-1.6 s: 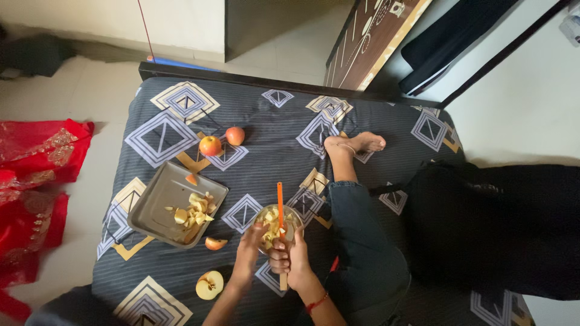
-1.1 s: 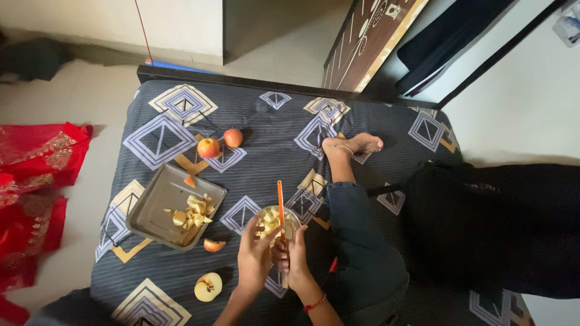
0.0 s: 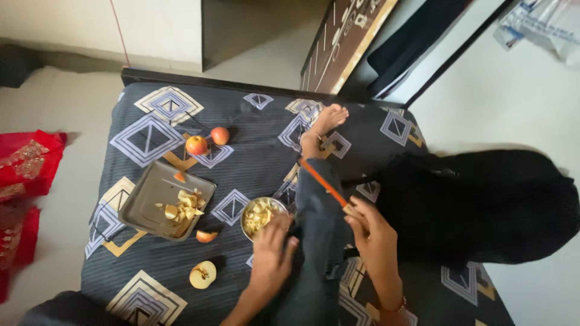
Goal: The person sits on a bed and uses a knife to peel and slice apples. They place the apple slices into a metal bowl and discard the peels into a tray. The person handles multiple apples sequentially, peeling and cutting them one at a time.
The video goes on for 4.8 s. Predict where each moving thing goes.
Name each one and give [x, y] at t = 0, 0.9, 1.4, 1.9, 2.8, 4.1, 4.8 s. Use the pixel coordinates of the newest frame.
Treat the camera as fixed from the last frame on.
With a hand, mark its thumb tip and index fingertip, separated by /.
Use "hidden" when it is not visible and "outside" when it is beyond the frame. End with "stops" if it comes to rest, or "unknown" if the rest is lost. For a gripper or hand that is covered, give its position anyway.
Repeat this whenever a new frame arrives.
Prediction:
orange-bladed knife with wooden handle: [337, 197] [326, 242] [330, 227] [306, 221] [385, 216] [274, 220] [274, 221]
red-skinned apple wedge: [207, 236] [207, 236] [207, 236] [207, 236] hidden [219, 239] [212, 239]
left hand: [294, 243]/[288, 219] [270, 241]/[267, 226] [265, 240]/[258, 221] [262, 244]/[250, 221] [215, 233]/[203, 236] [225, 242]/[204, 229] [216, 249]/[221, 234]
right hand: [348, 216]/[352, 199] [349, 265]/[341, 253] [358, 243]/[352, 230] [325, 225]/[327, 227] [382, 252]/[417, 230] [274, 236]/[277, 238] [275, 236]/[278, 237]

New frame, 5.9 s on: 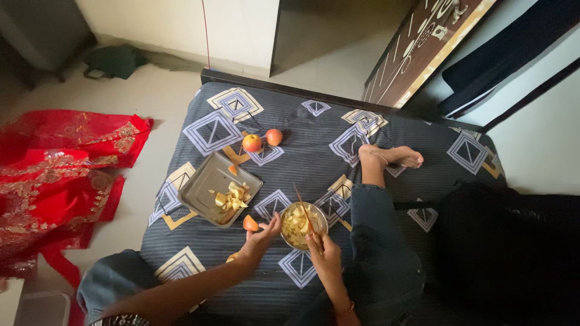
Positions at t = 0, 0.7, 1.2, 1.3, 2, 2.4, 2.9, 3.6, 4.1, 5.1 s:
orange-bladed knife with wooden handle: [308, 220] [304, 220] [304, 217] [305, 218] [303, 225] [303, 224] [302, 225] [262, 219] [254, 200] [246, 199]
red-skinned apple wedge: [250, 224] [249, 218] [234, 246] [234, 246] [228, 244] [224, 244] [217, 245] [231, 218] [237, 207] [235, 205]
left hand: [246, 229]/[259, 225] [239, 237]/[248, 220] [230, 226]/[231, 217] [223, 224]/[225, 217] [249, 243]/[251, 241] [235, 242]/[239, 243] [218, 237]/[227, 233] [223, 224]/[225, 213] [231, 217]/[230, 207] [230, 216]/[228, 207]
right hand: [308, 236]/[310, 241] [307, 238]/[310, 244] [305, 237]/[309, 243] [305, 237]/[309, 243] [303, 240]/[306, 245] [303, 239]/[307, 245] [303, 240]/[306, 247] [264, 237]/[264, 239] [247, 219]/[251, 211] [262, 206]/[247, 210]

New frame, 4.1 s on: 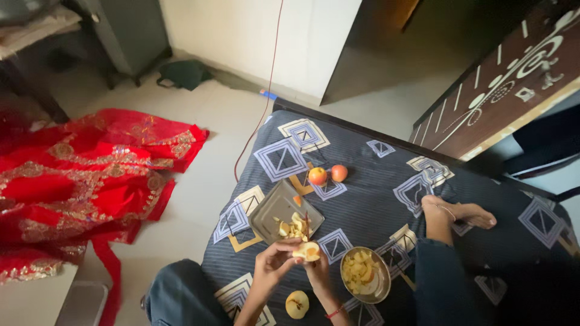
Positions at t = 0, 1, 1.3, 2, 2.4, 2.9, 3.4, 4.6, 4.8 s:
orange-bladed knife with wooden handle: [309, 239] [300, 236] [298, 236] [296, 239] [296, 240] [297, 240] [299, 240] [295, 233] [295, 234]
red-skinned apple wedge: [307, 252] [303, 248] [299, 249] [301, 251] [300, 253] [301, 254] [303, 249] [298, 237] [297, 236]
left hand: [297, 259]/[297, 249] [294, 257]/[293, 247] [290, 257]/[289, 247] [290, 259]/[291, 249] [289, 258]/[290, 249] [290, 259]/[290, 249] [292, 254]/[293, 245] [289, 245]/[288, 238] [289, 245]/[286, 236]
right hand: [302, 259]/[303, 250] [316, 247]/[298, 248] [309, 267]/[293, 247] [301, 266]/[294, 247] [298, 267]/[292, 249] [297, 266]/[291, 250] [302, 261]/[294, 248] [300, 246]/[292, 251] [299, 246]/[292, 251]

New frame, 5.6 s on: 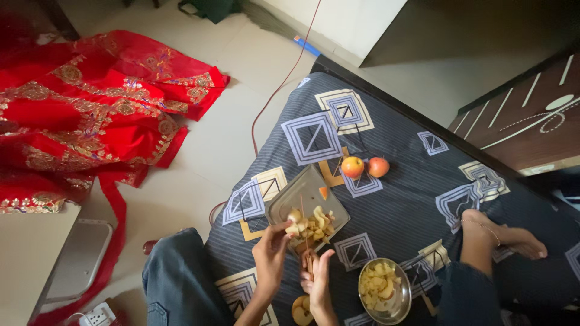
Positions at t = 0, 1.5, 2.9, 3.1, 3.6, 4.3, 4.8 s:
orange-bladed knife with wooden handle: [305, 234] [320, 261] [310, 225] [311, 220] [311, 224] [311, 222] [316, 223]
red-skinned apple wedge: [295, 225] [310, 265] [306, 240] [308, 238] [310, 233] [293, 234] [313, 256]
left hand: [291, 235]/[288, 225] [311, 273]/[313, 248] [304, 242]/[309, 233] [306, 240]/[310, 232] [309, 234]/[310, 229] [294, 243]/[294, 229] [286, 251]/[299, 232]
right hand: [334, 251]/[305, 260] [319, 281]/[329, 286] [323, 252]/[311, 250] [325, 246]/[308, 247] [327, 251]/[310, 255] [326, 234]/[315, 248] [331, 241]/[324, 246]

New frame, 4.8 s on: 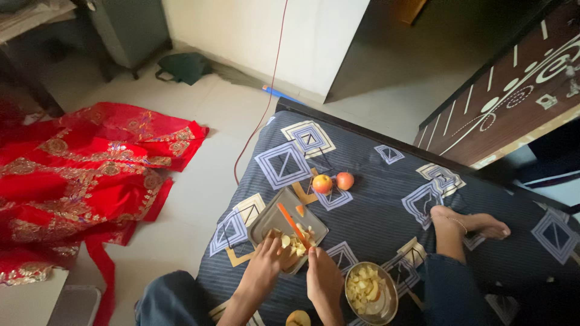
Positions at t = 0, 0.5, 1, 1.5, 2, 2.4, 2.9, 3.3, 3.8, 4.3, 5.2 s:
orange-bladed knife with wooden handle: [300, 235] [327, 243] outside outside outside outside outside outside outside [375, 288] [363, 289]
red-skinned apple wedge: [299, 264] [322, 284] [349, 306] [345, 314] [350, 321] [355, 324] [350, 320] [344, 319] [335, 313] [311, 300] [357, 324]
left hand: [275, 265]/[284, 244] [298, 276]/[298, 258] [347, 314]/[346, 298] [343, 322]/[344, 306] outside/[351, 312] outside/[353, 315] outside/[347, 310] outside/[343, 310] [334, 319]/[336, 304] [309, 306]/[313, 291] [351, 312]/[359, 302]
right hand: [315, 248]/[311, 256] [336, 269]/[337, 263] outside outside outside outside outside outside outside [367, 316]/outside [358, 321]/outside

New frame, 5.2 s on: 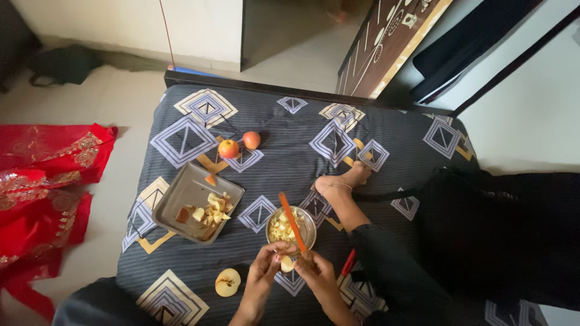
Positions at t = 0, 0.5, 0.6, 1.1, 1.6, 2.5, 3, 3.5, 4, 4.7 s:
orange-bladed knife with wooden handle: [296, 233] [294, 234] [299, 231] [317, 220] [311, 223] [292, 235] [292, 243] stops
red-skinned apple wedge: [287, 263] [294, 258] [297, 254] [311, 246] [306, 252] [293, 257] [294, 263] [288, 260] [287, 258] [287, 255]
left hand: [280, 254]/[286, 244] [287, 257]/[289, 251] [284, 254]/[288, 248] outside [292, 266]/[293, 237] [287, 265]/[293, 246] [287, 268]/[294, 252] [283, 262]/[294, 251] [281, 260]/[290, 251] [280, 257]/[290, 248]
right hand: [296, 261]/[301, 267] [299, 262]/[291, 260] [299, 257]/[295, 257] [318, 246]/[311, 253] [313, 254]/[309, 256] [309, 252]/[297, 252] [288, 272]/[295, 249] [290, 260]/[297, 252] [288, 260]/[296, 256] [290, 254]/[298, 255]

